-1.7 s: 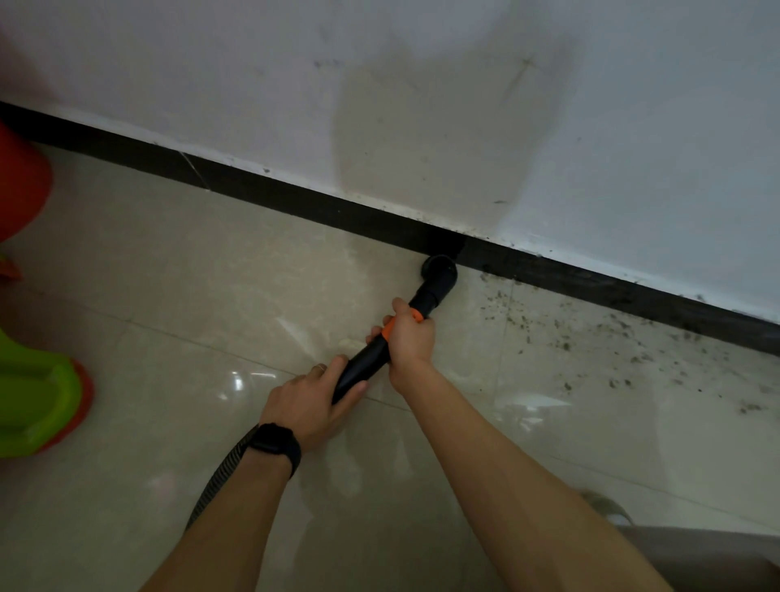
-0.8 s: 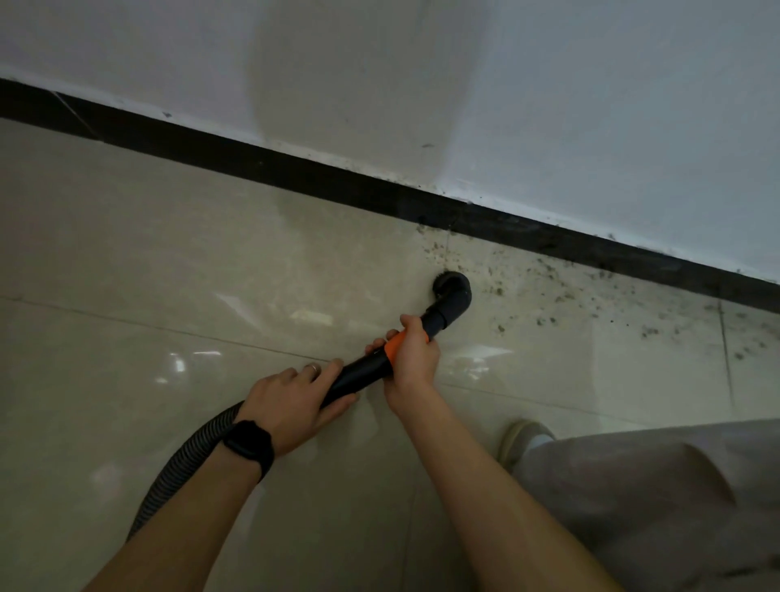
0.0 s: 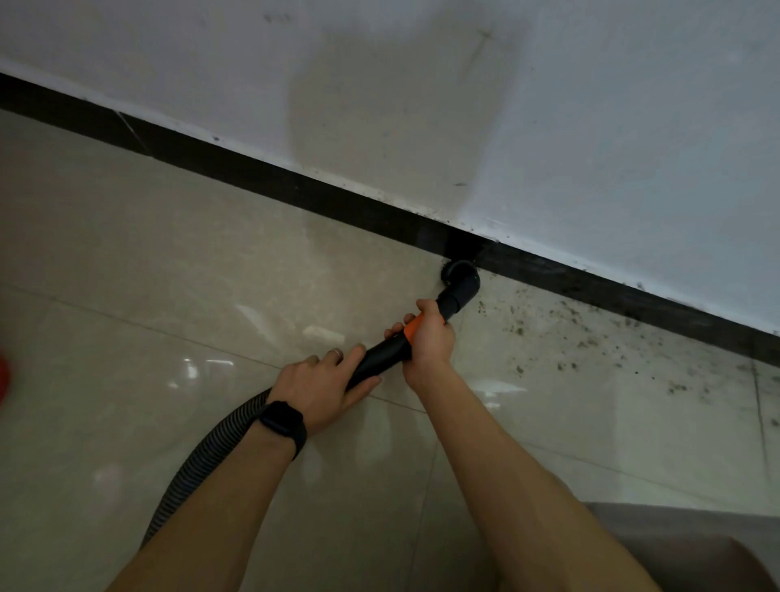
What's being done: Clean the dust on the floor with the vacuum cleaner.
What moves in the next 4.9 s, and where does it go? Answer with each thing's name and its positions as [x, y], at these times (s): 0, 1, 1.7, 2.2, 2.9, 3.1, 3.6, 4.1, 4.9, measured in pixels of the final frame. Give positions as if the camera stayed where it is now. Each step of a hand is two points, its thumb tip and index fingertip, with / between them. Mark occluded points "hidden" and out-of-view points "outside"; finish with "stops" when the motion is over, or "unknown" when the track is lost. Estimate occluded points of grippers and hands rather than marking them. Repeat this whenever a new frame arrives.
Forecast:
black and orange vacuum wand with brush nozzle and hose: [414, 330] [408, 371] [336, 411] [488, 438] [369, 448] [378, 444] [522, 425] [538, 416] [432, 349]
left hand: [378, 380]/[359, 346] [355, 418]/[343, 385] [258, 471]/[250, 433] [429, 474]/[415, 432] [299, 489]/[293, 451] [313, 486]/[306, 446] [478, 472]/[454, 436] [493, 461]/[468, 426] [389, 395]/[370, 365]
right hand: [409, 308]/[413, 312] [412, 347]/[413, 357] [340, 381]/[340, 396] [485, 412]/[485, 421] [378, 417]/[380, 428] [392, 410]/[391, 419] [522, 399]/[521, 407] [532, 393]/[534, 400] [428, 326]/[435, 332]

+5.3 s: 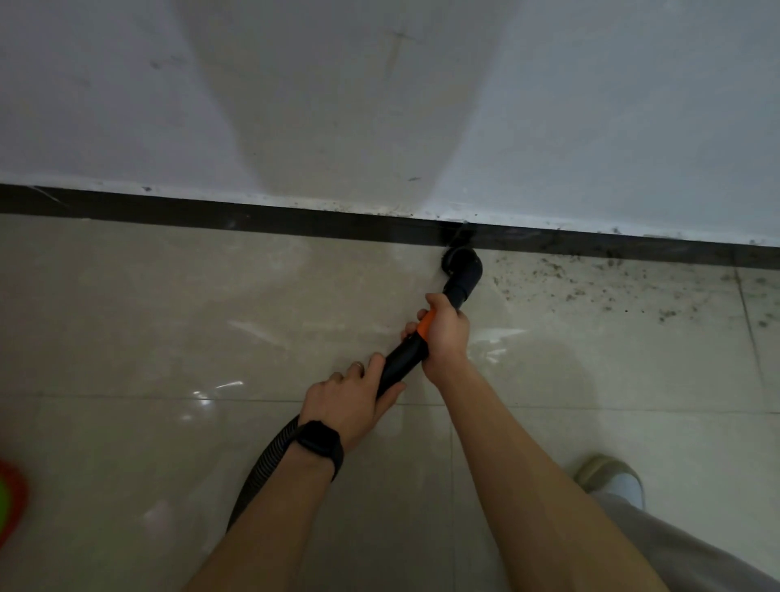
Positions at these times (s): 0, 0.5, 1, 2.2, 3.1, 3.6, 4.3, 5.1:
black and orange vacuum wand with brush nozzle and hose: [427, 325] [401, 324] [456, 374] [437, 367] [480, 373] [478, 342] [432, 323] [511, 389]
left hand: [401, 385]/[375, 358] [377, 387]/[353, 369] [428, 441]/[404, 409] [405, 429]/[382, 404] [450, 433]/[420, 405] [456, 400]/[429, 374] [411, 384]/[385, 365] [482, 447]/[455, 418]
right hand: [421, 304]/[427, 307] [400, 300]/[403, 303] [454, 349]/[459, 354] [436, 343]/[440, 350] [479, 347]/[480, 352] [476, 317]/[479, 321] [432, 302]/[435, 304] [511, 367]/[515, 372]

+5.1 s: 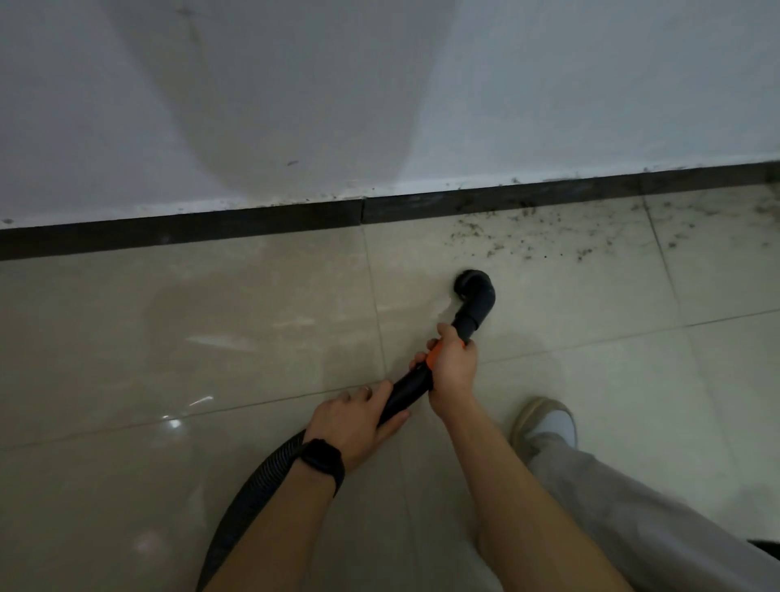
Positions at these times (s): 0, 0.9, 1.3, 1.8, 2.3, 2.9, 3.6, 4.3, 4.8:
black and orange vacuum wand with brush nozzle and hose: [435, 354] [426, 313] [414, 293] [312, 313] [437, 351] [456, 344] [445, 306] [406, 294] [274, 320]
left hand: [408, 415]/[386, 393] [406, 373]/[384, 353] [398, 353]/[372, 337] [294, 384]/[273, 373] [405, 406]/[385, 384] [427, 399]/[403, 372] [426, 362]/[400, 344] [389, 351]/[365, 338] [263, 388]/[245, 390]
right hand: [435, 332]/[440, 337] [424, 292]/[428, 295] [409, 273]/[415, 274] [305, 294]/[314, 297] [439, 328]/[442, 334] [456, 323]/[460, 326] [443, 286]/[448, 288] [405, 273]/[410, 275] [266, 296]/[277, 299]

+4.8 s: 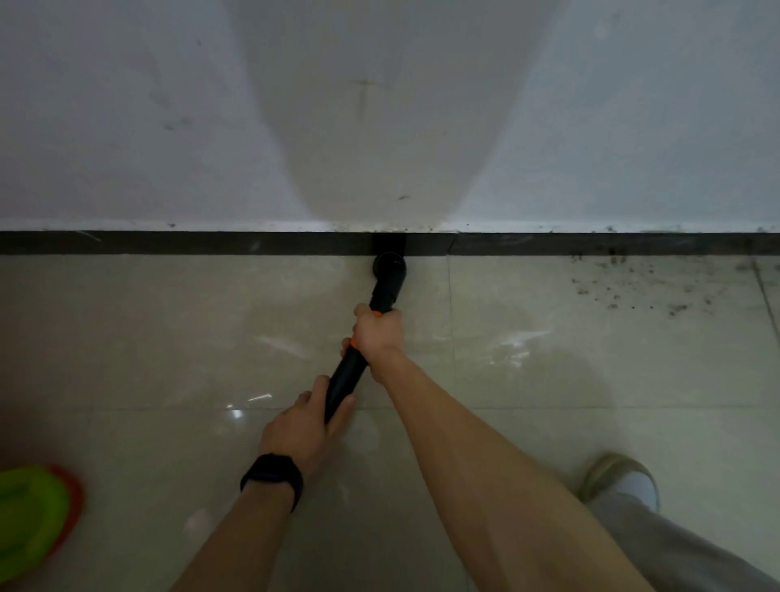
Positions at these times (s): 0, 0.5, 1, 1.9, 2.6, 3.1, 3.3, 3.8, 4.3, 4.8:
black and orange vacuum wand with brush nozzle and hose: [363, 334] [531, 375] [553, 372] [554, 329] [487, 344] [576, 385] [574, 375] [578, 351] [574, 332] [502, 327]
left hand: [351, 395]/[332, 394] [500, 429]/[477, 403] [527, 424]/[501, 396] [536, 374]/[506, 356] [464, 397]/[443, 372] [550, 431]/[526, 400] [549, 423]/[522, 392] [551, 394]/[524, 372] [557, 371]/[526, 355] [486, 382]/[462, 367]
right hand: [358, 311]/[366, 315] [529, 359]/[534, 361] [552, 351]/[559, 354] [551, 308]/[554, 310] [486, 323]/[490, 330] [579, 364]/[583, 369] [576, 356]/[581, 361] [575, 332]/[577, 336] [574, 308]/[573, 311] [501, 309]/[507, 314]

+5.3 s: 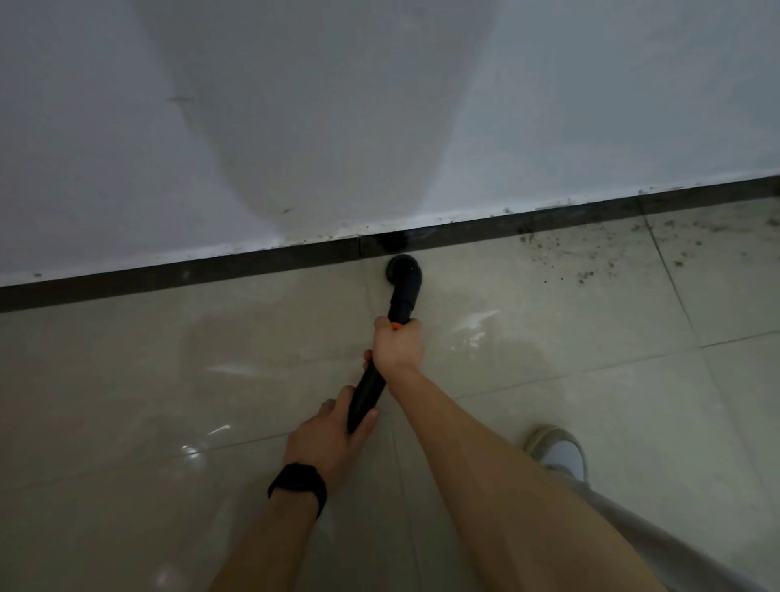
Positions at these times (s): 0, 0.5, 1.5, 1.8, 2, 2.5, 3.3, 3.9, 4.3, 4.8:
black and orange vacuum wand with brush nozzle and hose: [386, 342] [526, 368] [511, 321] [510, 311] [506, 309] [462, 310] [234, 299] hidden hidden hidden
left hand: [375, 407]/[358, 398] [502, 420]/[479, 395] [493, 366]/[468, 353] [493, 357]/[470, 348] [491, 356]/[466, 345] [444, 359]/[425, 349] [234, 398]/[200, 403] unknown
right hand: [382, 322]/[389, 326] [528, 350]/[530, 353] [510, 299]/[511, 303] [509, 292]/[511, 294] [504, 288]/[506, 291] [460, 293]/[464, 296] [219, 284]/[228, 290] unknown

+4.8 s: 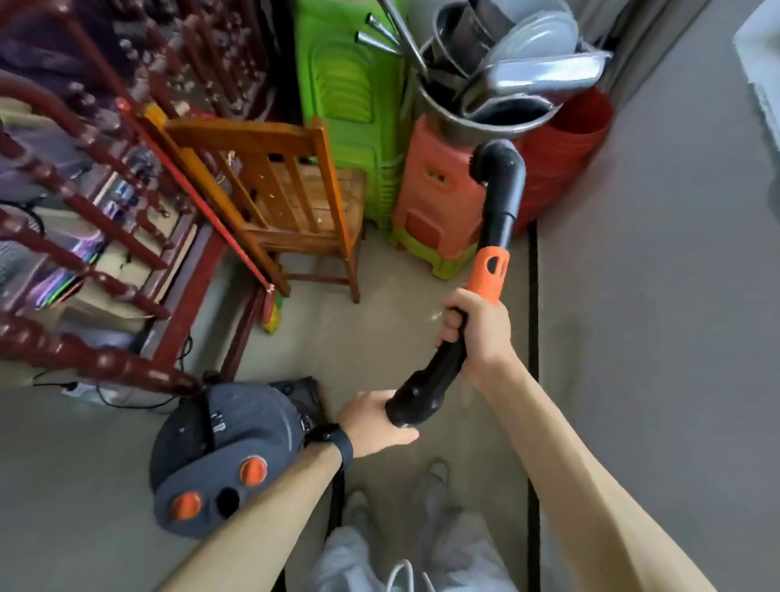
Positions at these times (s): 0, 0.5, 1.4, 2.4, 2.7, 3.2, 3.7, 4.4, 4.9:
black and orange vacuum wand with brush nozzle and hose: [486, 281] [368, 416] [312, 512] [323, 469] [379, 572] outside outside [409, 483] [438, 545]
gray canister vacuum cleaner with orange knobs: [229, 454] [229, 454] [242, 450] [294, 382] [288, 371] stops
left hand: [418, 430]/[405, 406] [304, 576]/[307, 536] [228, 448]/[206, 440] [286, 395]/[273, 374] [318, 487]/[328, 456] outside outside [363, 527]/[363, 509] [384, 536]/[389, 519]
right hand: [441, 305]/[460, 313] [320, 468]/[328, 472] [286, 505]/[292, 517] [303, 456]/[305, 465] [361, 544]/[358, 563] outside outside [402, 480]/[403, 487] [431, 534]/[429, 537]

